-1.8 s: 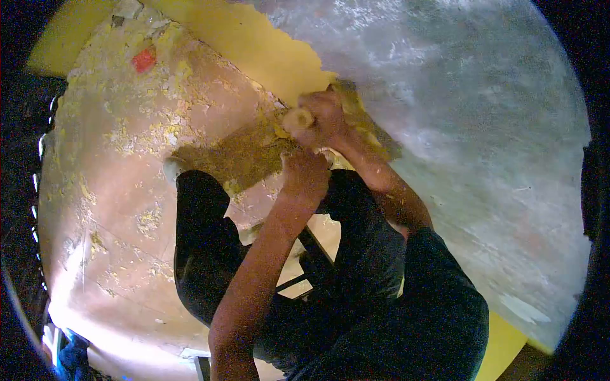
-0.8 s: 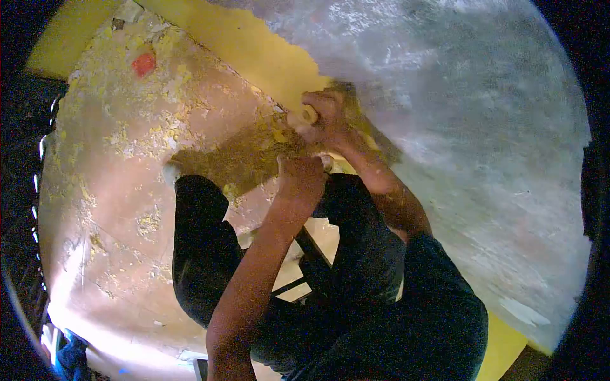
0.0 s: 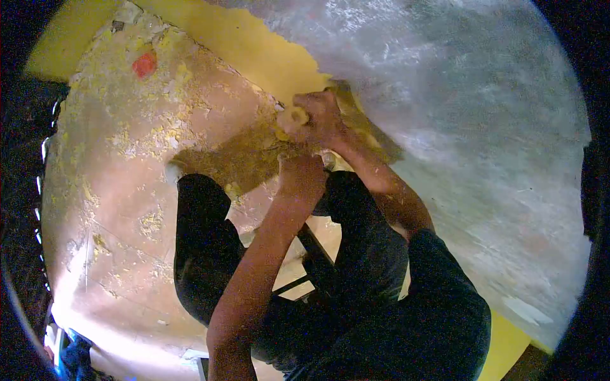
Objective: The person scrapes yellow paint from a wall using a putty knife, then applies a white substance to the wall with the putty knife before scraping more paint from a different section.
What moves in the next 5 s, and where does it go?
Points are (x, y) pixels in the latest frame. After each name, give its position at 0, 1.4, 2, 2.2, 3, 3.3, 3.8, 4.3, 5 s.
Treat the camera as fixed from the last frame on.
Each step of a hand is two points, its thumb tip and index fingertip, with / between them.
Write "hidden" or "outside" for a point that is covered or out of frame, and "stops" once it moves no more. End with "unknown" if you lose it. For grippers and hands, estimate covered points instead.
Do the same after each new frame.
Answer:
putty knife with wooden handle: (313, 106) (310, 109) (320, 120) (310, 111) (298, 113) (310, 109) (306, 108) (298, 112) (305, 107)
left hand: (320, 177)/(316, 165) (321, 175)/(315, 169) (324, 159)/(322, 150) (319, 164)/(315, 157) (317, 168)/(315, 161) (320, 171)/(317, 164) (322, 167)/(317, 164) (319, 164)/(313, 157) (321, 168)/(316, 158)
right hand: (299, 119)/(304, 114) (285, 122)/(300, 118) (288, 141)/(302, 125) (287, 121)/(302, 117) (275, 136)/(289, 122) (286, 135)/(299, 120) (282, 126)/(299, 115) (275, 141)/(287, 121) (275, 131)/(289, 114)

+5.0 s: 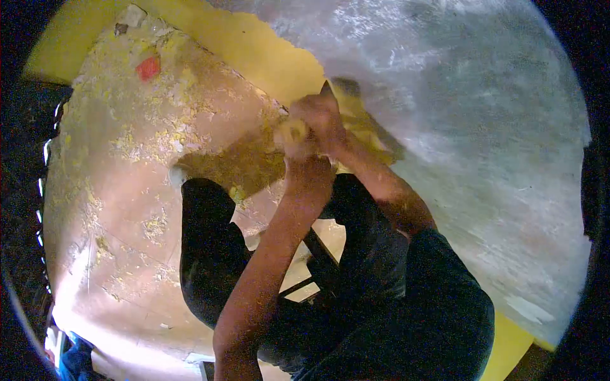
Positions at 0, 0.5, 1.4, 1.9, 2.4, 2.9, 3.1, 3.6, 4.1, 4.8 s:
putty knife with wooden handle: (313, 110) (315, 123) (311, 102) (310, 106) (315, 110) (311, 116) (304, 120) (307, 120) hidden hidden
left hand: (327, 170)/(322, 161) (329, 167)/(324, 157) (329, 168)/(321, 162) (331, 173)/(322, 164) (332, 172)/(323, 165) (330, 173)/(320, 160) (329, 180)/(319, 161) (322, 183)/(319, 162) unknown
right hand: (283, 134)/(297, 117) (289, 142)/(302, 124) (283, 129)/(296, 114) (278, 137)/(286, 118) (286, 130)/(296, 114) (286, 131)/(293, 116) (282, 139)/(286, 124) (295, 131)/(298, 121) unknown

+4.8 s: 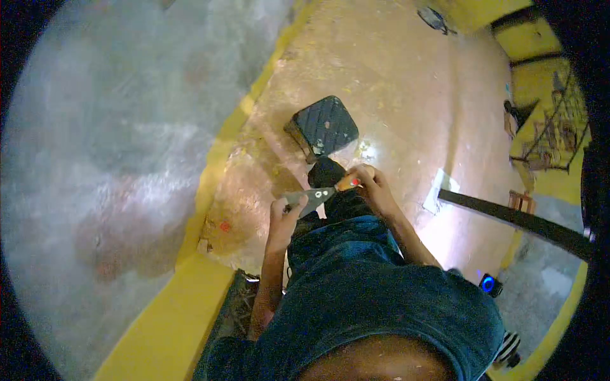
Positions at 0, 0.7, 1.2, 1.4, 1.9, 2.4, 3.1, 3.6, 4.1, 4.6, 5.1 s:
putty knife with wooden handle: (324, 193) (407, 50) (341, 17) (316, 40) (336, 26) outside outside outside outside outside hidden
black plastic stool: (323, 128) (323, 128) (323, 128) (323, 128) (355, 17) outside outside outside outside outside hidden
left hand: (305, 198)/(303, 199) (388, 44)/(387, 51) (345, 16)/(348, 21) (322, 42)/(325, 44) (336, 27)/(338, 27) outside outside outside outside outside unknown
right hand: (359, 169)/(350, 173) (429, 50)/(424, 52) (379, 19)/(376, 20) (371, 21)/(371, 26) (362, 6)/(361, 12) outside outside outside outside outside unknown

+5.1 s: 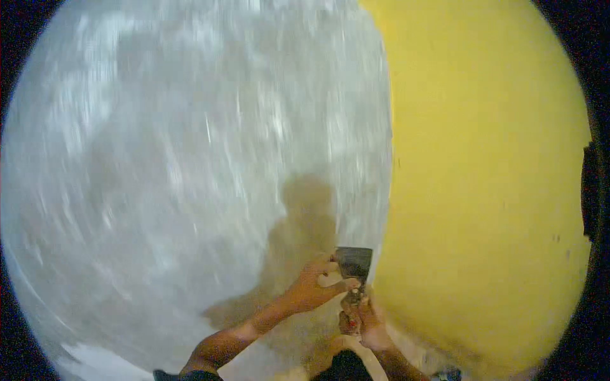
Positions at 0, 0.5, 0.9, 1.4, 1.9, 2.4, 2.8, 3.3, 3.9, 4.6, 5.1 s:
putty knife with wooden handle: (355, 283) outside outside outside outside outside outside outside outside outside outside
left hand: (352, 279)/(347, 271) outside outside unknown
right hand: (365, 302)/(350, 292) (287, 8)/outside outside outside outside outside outside outside outside outside outside

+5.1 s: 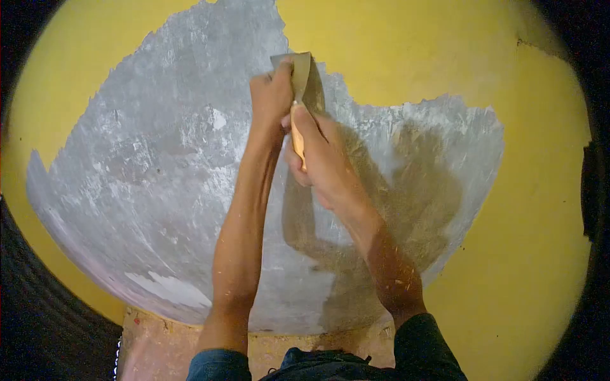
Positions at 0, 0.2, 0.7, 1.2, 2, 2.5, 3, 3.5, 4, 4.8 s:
putty knife with wooden handle: (295, 103) (296, 115) (295, 99) (285, 79) (297, 107) (294, 107) (288, 109) (289, 104) (305, 103) (325, 137)
left hand: (285, 65)/(294, 90) (285, 66)/(292, 94) (285, 57)/(291, 84) (275, 44)/(283, 69) (275, 91)/(284, 63) (279, 86)/(296, 62) (277, 85)/(287, 62) (278, 84)/(292, 60) (294, 91)/(310, 71) (313, 114)/(330, 99)
right hand: (301, 116)/(285, 133) (301, 118)/(285, 135) (297, 102)/(279, 121) (285, 89)/(269, 109) (302, 112)/(285, 130) (296, 103)/(283, 123) (290, 103)/(279, 126) (294, 104)/(282, 126) (311, 114)/(295, 135) (332, 143)/(318, 162)

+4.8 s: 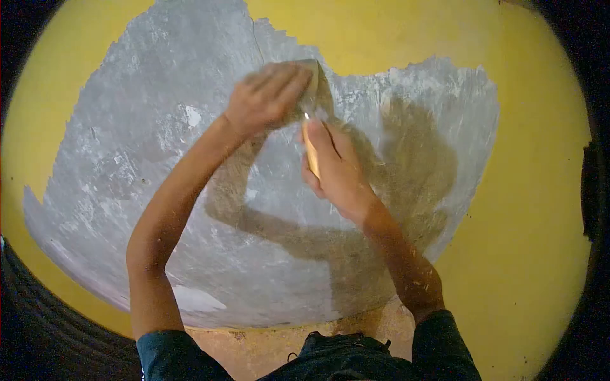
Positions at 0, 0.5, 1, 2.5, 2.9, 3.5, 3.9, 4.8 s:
putty knife with wooden handle: (306, 114) (344, 118) (352, 129) (429, 134) (442, 125) (429, 103) (439, 107) (465, 108)
left hand: (290, 92)/(306, 72) (331, 102)/(346, 85) (336, 108)/(351, 88) (397, 121)/(413, 113) (412, 124)/(429, 114) (403, 116)/(421, 99) (414, 117)/(427, 101) (358, 63)/(362, 38)
right hand: (314, 119)/(302, 143) (350, 133)/(338, 152) (360, 134)/(344, 157) (474, 169)/(460, 156) (491, 157)/(470, 164) (483, 129)/(471, 147) (488, 133)/(475, 150) (506, 134)/(494, 148)

